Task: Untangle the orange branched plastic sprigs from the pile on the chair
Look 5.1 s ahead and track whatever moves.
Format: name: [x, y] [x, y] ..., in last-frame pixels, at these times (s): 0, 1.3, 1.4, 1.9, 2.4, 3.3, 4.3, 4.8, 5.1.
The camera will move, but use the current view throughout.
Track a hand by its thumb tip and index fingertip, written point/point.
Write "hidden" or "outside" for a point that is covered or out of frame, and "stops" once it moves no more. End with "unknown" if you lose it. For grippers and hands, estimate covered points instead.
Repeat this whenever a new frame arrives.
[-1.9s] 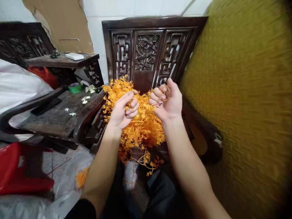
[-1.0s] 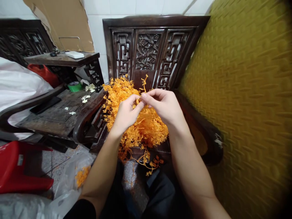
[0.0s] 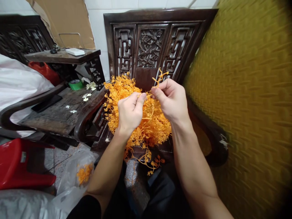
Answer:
orange branched plastic sprig: [156, 86] [162, 90] [161, 91] [156, 94] [166, 92] [177, 80] [165, 83] [175, 89] [176, 93]
left hand: [145, 92]/[144, 105] [150, 100]/[149, 103] [149, 100]/[147, 103] [153, 105]/[146, 106] [148, 97]/[145, 110] [159, 107]/[155, 102] [137, 98]/[133, 101] [144, 101]/[135, 104] [132, 91]/[134, 99]
right hand: [150, 84]/[156, 92] [153, 96]/[155, 95] [151, 99]/[153, 97] [146, 103]/[149, 100] [150, 105]/[157, 99] [163, 79]/[167, 79] [144, 97]/[149, 96] [148, 98]/[154, 100] [155, 98]/[154, 101]

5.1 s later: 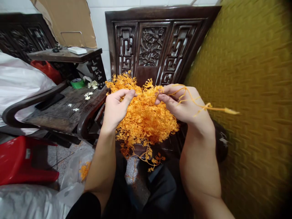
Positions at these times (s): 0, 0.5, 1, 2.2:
orange branched plastic sprig: [178, 91] [168, 103] [161, 106] [180, 80]
left hand: [135, 89]/[136, 97] [154, 105]/[151, 97] [153, 101]/[151, 96] [138, 93]/[125, 101]
right hand: [157, 96]/[156, 99] [148, 108]/[145, 108] [149, 105]/[148, 106] [172, 86]/[174, 87]

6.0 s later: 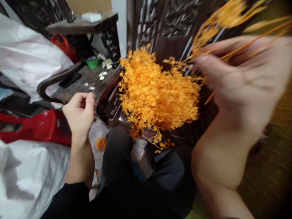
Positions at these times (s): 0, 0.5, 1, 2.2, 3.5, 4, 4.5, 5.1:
orange branched plastic sprig: [219, 37] [285, 17] [230, 30] [223, 41] [266, 23] [224, 42] [238, 25] [198, 65]
left hand: [93, 94]/[96, 98] [211, 59]/outside [182, 69]/[179, 46] [150, 62]/[160, 59] unknown
right hand: [201, 55]/[200, 49] [200, 65]/[196, 69] [189, 50]/[184, 60] [188, 54]/[187, 63] [182, 56]/[175, 64] [182, 62]/[178, 69] [212, 32]/[204, 53] [180, 65]/[175, 71]

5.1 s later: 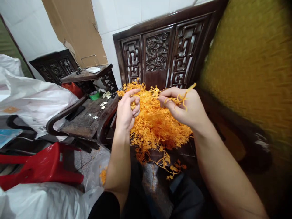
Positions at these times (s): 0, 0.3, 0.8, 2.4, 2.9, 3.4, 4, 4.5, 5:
orange branched plastic sprig: [173, 99] [161, 100] [209, 77] outside [162, 215] hidden hidden hidden hidden
orange branched plastic sprig: [169, 165] [169, 165] [169, 165] [169, 165] [162, 165] [172, 135] [157, 68] [161, 74] [160, 106]
left hand: [137, 96]/[139, 92] [143, 91]/[140, 103] [103, 88]/[108, 97] unknown
right hand: [161, 100]/[159, 104] [158, 104]/[156, 106] [182, 90]/[181, 93] outside [157, 172]/[155, 163] [170, 135]/[171, 140] [163, 88]/[161, 96] [161, 96]/[161, 86] [165, 93]/[160, 87]

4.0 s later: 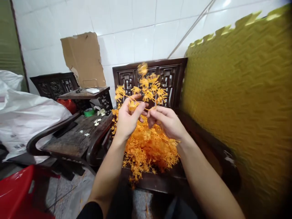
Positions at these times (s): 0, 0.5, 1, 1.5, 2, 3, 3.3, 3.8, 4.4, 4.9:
orange branched plastic sprig: [146, 97] [149, 102] [149, 125] [146, 131] [163, 126] [157, 107] [154, 108] [167, 106] [153, 108] [157, 112]
left hand: [145, 103]/[141, 96] [152, 105]/[149, 109] [152, 114]/[151, 112] [147, 115]/[145, 114] [123, 109]/[119, 104] [152, 113]/[153, 117] [150, 112]/[151, 115] [147, 117]/[145, 118] [147, 108]/[147, 113] [152, 111]/[152, 115]
right hand: [150, 112]/[149, 117] [149, 117]/[148, 110] [152, 115]/[148, 111] [148, 118]/[146, 117] [167, 110]/[166, 110] [159, 112]/[165, 107] [156, 113]/[156, 112] [166, 109]/[163, 109] [156, 113]/[153, 111] [154, 110]/[155, 110]

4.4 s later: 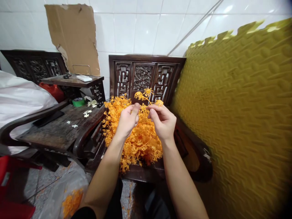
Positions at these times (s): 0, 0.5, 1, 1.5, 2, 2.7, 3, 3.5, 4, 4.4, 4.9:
orange branched plastic sprig: [148, 105] [151, 109] [175, 112] [153, 136] [153, 141] [159, 136] [153, 133] [152, 130] [151, 131] [160, 140] [159, 130]
left hand: [142, 104]/[141, 109] [147, 108]/[146, 112] [146, 112]/[144, 119] [130, 107]/[132, 107] [157, 117]/[142, 122] [130, 103]/[132, 106] [129, 102]/[132, 104] [128, 97]/[129, 103] [147, 108]/[144, 115] [121, 95]/[123, 104] [150, 109]/[148, 113]
right hand: [150, 111]/[148, 108] [149, 107]/[150, 107] [183, 99]/[182, 108] [145, 126]/[157, 133] [143, 129]/[153, 136] [154, 114]/[152, 119] [151, 113]/[148, 117] [153, 110]/[149, 113] [144, 117]/[141, 119] [149, 120]/[150, 126] [155, 110]/[155, 116]

